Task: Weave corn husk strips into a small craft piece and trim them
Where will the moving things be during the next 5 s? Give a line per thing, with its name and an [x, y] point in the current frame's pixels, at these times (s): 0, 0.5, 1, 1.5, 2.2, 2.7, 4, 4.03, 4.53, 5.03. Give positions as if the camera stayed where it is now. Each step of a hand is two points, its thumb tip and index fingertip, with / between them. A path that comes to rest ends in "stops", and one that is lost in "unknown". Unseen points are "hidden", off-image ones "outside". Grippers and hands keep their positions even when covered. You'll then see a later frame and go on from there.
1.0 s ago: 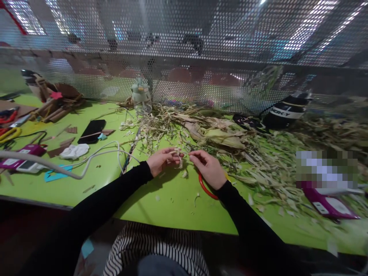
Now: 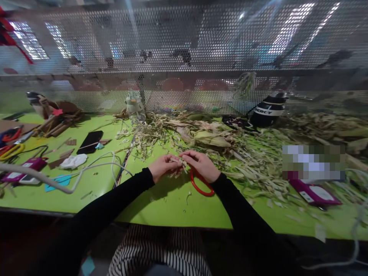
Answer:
scissors with red and yellow handles: [198, 182] [198, 182] [198, 182] [198, 182] [198, 182] [198, 182] [196, 174] [196, 174] [199, 173] [198, 176]
small woven corn husk piece: [182, 163] [182, 164] [175, 158] [178, 159] [176, 158] [176, 157] [167, 150] [167, 150] [166, 146] [162, 146]
left hand: [184, 163]/[180, 163] [184, 162]/[183, 164] [174, 158]/[172, 150] [179, 160]/[178, 160] [177, 157]/[174, 159] [177, 157]/[174, 158] [168, 151]/[168, 149] [168, 151]/[167, 148] [165, 149]/[164, 142] [165, 148]/[164, 143]
right hand: [182, 156]/[179, 157] [184, 157]/[184, 160] [178, 160]/[181, 156] [181, 154]/[182, 157] [177, 160]/[178, 161] [178, 160]/[180, 162] [193, 173]/[197, 169] [195, 174]/[198, 169] [203, 176]/[205, 168] [192, 183]/[198, 177]

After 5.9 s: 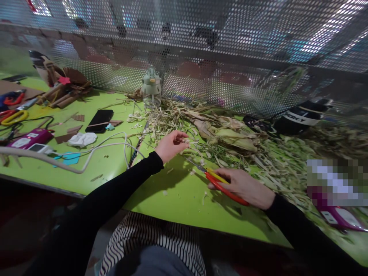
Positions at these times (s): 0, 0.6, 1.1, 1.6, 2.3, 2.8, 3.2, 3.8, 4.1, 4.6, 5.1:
scissors with red and yellow handles: [217, 179] [229, 174] [227, 171] [227, 173] [227, 173] [228, 174] [226, 174] [227, 173] [226, 173] [216, 176] [213, 183]
small woven corn husk piece: [186, 142] [188, 141] [190, 142] [192, 144] [193, 143] [193, 142] [195, 144] [195, 145] [194, 145] [189, 140] [197, 150]
left hand: [189, 145]/[187, 138] [188, 145]/[187, 138] [189, 148]/[189, 141] [190, 147]/[191, 141] [189, 148]/[191, 141] [189, 147]/[192, 140] [189, 148]/[194, 142] [190, 148]/[194, 143] [190, 148]/[194, 144] [185, 142]/[186, 134] [197, 151]/[194, 147]
right hand: [207, 180]/[212, 183] [218, 176]/[224, 182] [216, 170]/[218, 178] [219, 169]/[213, 178] [217, 170]/[211, 178] [221, 172]/[213, 179] [220, 173]/[211, 180] [220, 171]/[214, 181] [219, 171]/[214, 180] [210, 177]/[217, 175] [200, 148]/[198, 153]

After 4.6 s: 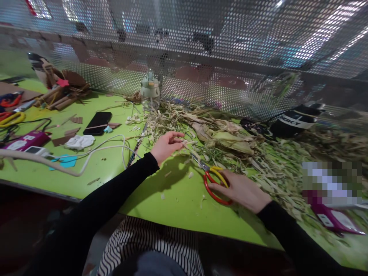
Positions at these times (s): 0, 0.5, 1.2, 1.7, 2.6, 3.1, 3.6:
small woven corn husk piece: [186, 143] [194, 153] [191, 153] [195, 154] [176, 124] [193, 133] [179, 137]
left hand: [183, 144]/[183, 137] [195, 153]/[192, 150] [194, 156]/[188, 151] [195, 159]/[195, 158] [177, 120]/[175, 121] [198, 132]/[193, 130] [186, 135]/[181, 134]
right hand: [207, 180]/[215, 177] [197, 150]/[196, 156] [193, 152]/[193, 153] [193, 152]/[193, 153] [202, 151]/[199, 154] [205, 151]/[200, 154] [214, 162]/[210, 167]

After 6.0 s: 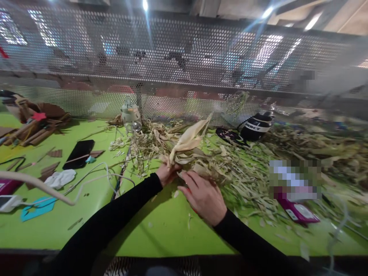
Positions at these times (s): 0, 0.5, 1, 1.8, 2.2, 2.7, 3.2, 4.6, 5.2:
bunch of dried corn husks: [194, 159] [205, 162] [214, 153] [210, 166] [202, 165] [206, 177] [209, 170] [198, 169] [191, 114]
broad pale corn husk leaf: [190, 137] [201, 140] [218, 119] [193, 122] [178, 134] [180, 136] [162, 132] [185, 179] [178, 167]
right hand: [181, 184]/[182, 173] [205, 141]/[217, 150] [217, 131]/[212, 134] [203, 158]/[207, 152] [200, 155]/[195, 157] [212, 159]/[199, 169] [215, 148]/[208, 148] [191, 163]/[192, 149] [199, 111]/[198, 106]

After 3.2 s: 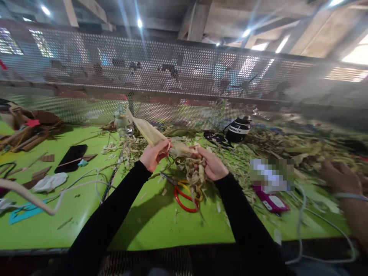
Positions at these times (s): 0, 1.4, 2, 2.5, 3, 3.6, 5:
bunch of dried corn husks: [193, 167] [186, 168] [179, 119] [178, 127] stops
broad pale corn husk leaf: [149, 133] [171, 176] [165, 165] [160, 157] [174, 160] [174, 175] [172, 177]
left hand: [170, 140]/[170, 141] [177, 198]/[173, 199] unknown
right hand: [197, 146]/[192, 147] [179, 163]/[180, 150] [186, 116]/[185, 111] [173, 139]/[172, 143] [170, 168]/[171, 171] [168, 172]/[170, 174] [165, 175]/[165, 181]

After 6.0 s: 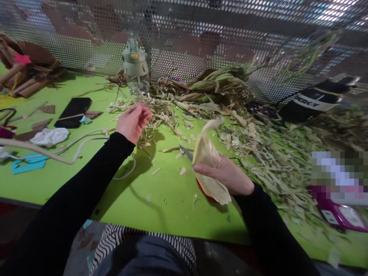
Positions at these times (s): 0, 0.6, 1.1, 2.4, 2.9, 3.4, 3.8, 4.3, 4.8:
broad pale corn husk leaf: [208, 163] [187, 152] [187, 146] [186, 144] [193, 142] [177, 133] [185, 137] [186, 145] [185, 139]
thin pale corn husk strip: hidden hidden hidden hidden [186, 163] [225, 181] [199, 188] stops
left hand: [144, 107]/[143, 104] [185, 145]/[180, 148] [188, 144]/[184, 148] [188, 158]/[185, 158] [181, 150]/[179, 150] [181, 136]/[182, 136] [184, 139]/[183, 141] [176, 131]/[178, 137] [176, 128]/[177, 136]
right hand: [193, 166]/[195, 168] [194, 155]/[194, 157] [191, 160]/[191, 164] [190, 157]/[190, 159] [186, 169]/[188, 171] [218, 178]/[211, 170] [183, 154]/[186, 161] [189, 157]/[193, 164] [181, 165]/[185, 171]

